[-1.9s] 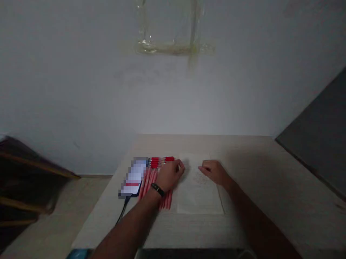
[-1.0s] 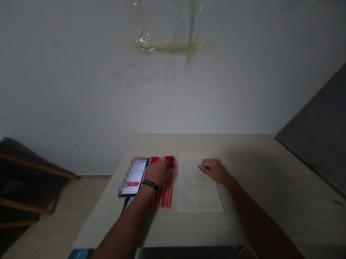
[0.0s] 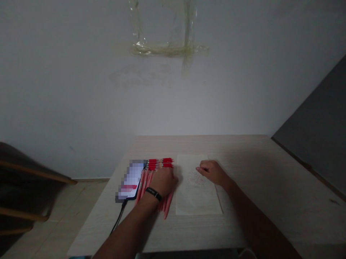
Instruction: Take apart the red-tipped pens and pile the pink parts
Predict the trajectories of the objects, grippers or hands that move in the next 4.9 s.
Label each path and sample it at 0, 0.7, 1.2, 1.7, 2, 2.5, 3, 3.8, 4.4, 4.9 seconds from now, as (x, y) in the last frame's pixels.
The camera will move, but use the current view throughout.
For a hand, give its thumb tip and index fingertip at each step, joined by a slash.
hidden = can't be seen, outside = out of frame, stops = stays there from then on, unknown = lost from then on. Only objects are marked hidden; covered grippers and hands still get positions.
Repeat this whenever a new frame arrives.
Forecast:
pink pen barrel: (168, 204) (194, 169) (189, 165) (189, 171) stops
pink pen tip section: hidden (204, 175) (202, 167) (201, 172) hidden hidden hidden hidden hidden hidden
left hand: (174, 178)/(172, 179) (186, 163)/(182, 164) (180, 165)/(177, 166) (182, 172)/(186, 171) (182, 170)/(183, 170) (188, 171)/(189, 171) (188, 170)/(187, 173) (187, 170)/(188, 171) stops
right hand: (197, 168)/(206, 175) (200, 175)/(203, 175) (201, 172)/(204, 172) (199, 176)/(201, 175) (197, 170)/(199, 172) (195, 169)/(196, 176) (194, 168)/(198, 177) (197, 167)/(198, 171) stops

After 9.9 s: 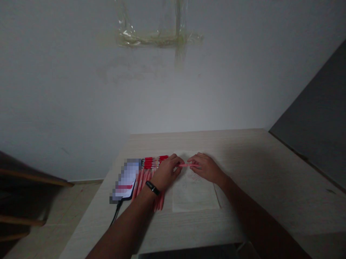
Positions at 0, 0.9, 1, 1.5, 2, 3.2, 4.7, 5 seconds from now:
pink pen barrel: (184, 165) (179, 163) (179, 163) (180, 164) (180, 180) stops
white pen refill: hidden (188, 162) (188, 161) (189, 161) (189, 161) (188, 169) (186, 164) (186, 164)
right hand: (191, 167)/(189, 164) (198, 167)/(193, 165) (198, 166)/(193, 164) (197, 165)/(193, 164) (198, 167)/(192, 164) (194, 169)/(189, 170) (195, 171)/(194, 169) (195, 170)/(194, 169)

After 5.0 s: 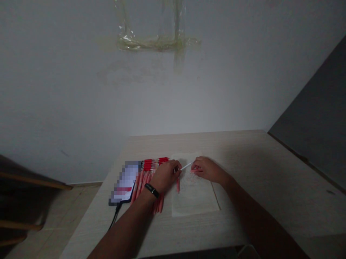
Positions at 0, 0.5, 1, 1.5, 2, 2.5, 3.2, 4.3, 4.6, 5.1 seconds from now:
pink pen barrel: (178, 186) (178, 186) (178, 186) (178, 186) (178, 186) (178, 186) (178, 186) (178, 186) (178, 186) (179, 172)
white pen refill: (186, 166) (186, 168) (186, 169) (186, 167) (186, 167) (186, 167) (189, 170) (191, 183) (191, 184) (193, 183)
right hand: (194, 173)/(193, 171) (196, 172)/(193, 166) (195, 170)/(194, 165) (200, 166)/(201, 166) (200, 176)/(200, 175) (200, 176)/(200, 175) (194, 171)/(193, 171) (201, 184)/(198, 181) (199, 183)/(198, 181) (194, 174)/(195, 173)

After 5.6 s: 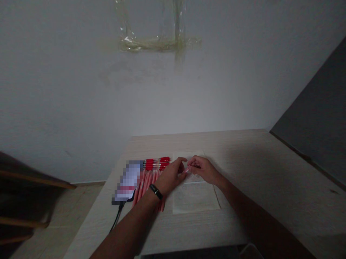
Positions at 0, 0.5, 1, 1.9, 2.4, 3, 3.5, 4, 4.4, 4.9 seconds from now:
pink pen barrel: (187, 170) (186, 163) (185, 166) stops
left hand: (187, 173)/(188, 163) (185, 171)/(184, 160) (185, 168)/(186, 164) (182, 169)/(185, 166) (182, 169)/(186, 166) (184, 169)/(187, 165) (182, 169)/(185, 166) (183, 167)/(184, 165) (183, 167)/(185, 164) (183, 171)/(186, 168)
right hand: (188, 168)/(189, 166) (193, 161)/(194, 159) (190, 168)/(192, 165) (191, 170)/(190, 167) (191, 171)/(190, 169) (190, 174)/(189, 169) (192, 169)/(193, 167) (192, 169)/(191, 168) (190, 171)/(190, 169) (191, 167)/(191, 166)

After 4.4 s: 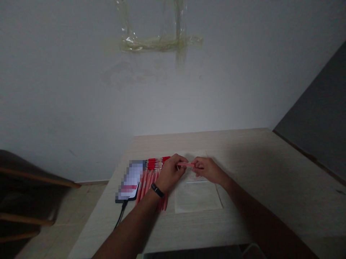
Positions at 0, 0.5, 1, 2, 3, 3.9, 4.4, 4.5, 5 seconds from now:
small pink pen clicker: hidden (194, 163) (193, 168) (191, 177) stops
left hand: (185, 167)/(187, 164) (185, 170)/(188, 167) (184, 172)/(185, 169) (184, 173)/(184, 172) (185, 165)/(186, 159) (182, 167)/(181, 167) (183, 170)/(185, 164) (183, 170)/(185, 165) (185, 171)/(188, 166)
right hand: (192, 171)/(192, 169) (193, 167)/(193, 166) (193, 173)/(191, 170) (195, 177)/(193, 177) (192, 166)/(193, 167) (194, 171)/(197, 171) (193, 174)/(197, 174) (194, 170)/(196, 170) (194, 167)/(192, 166)

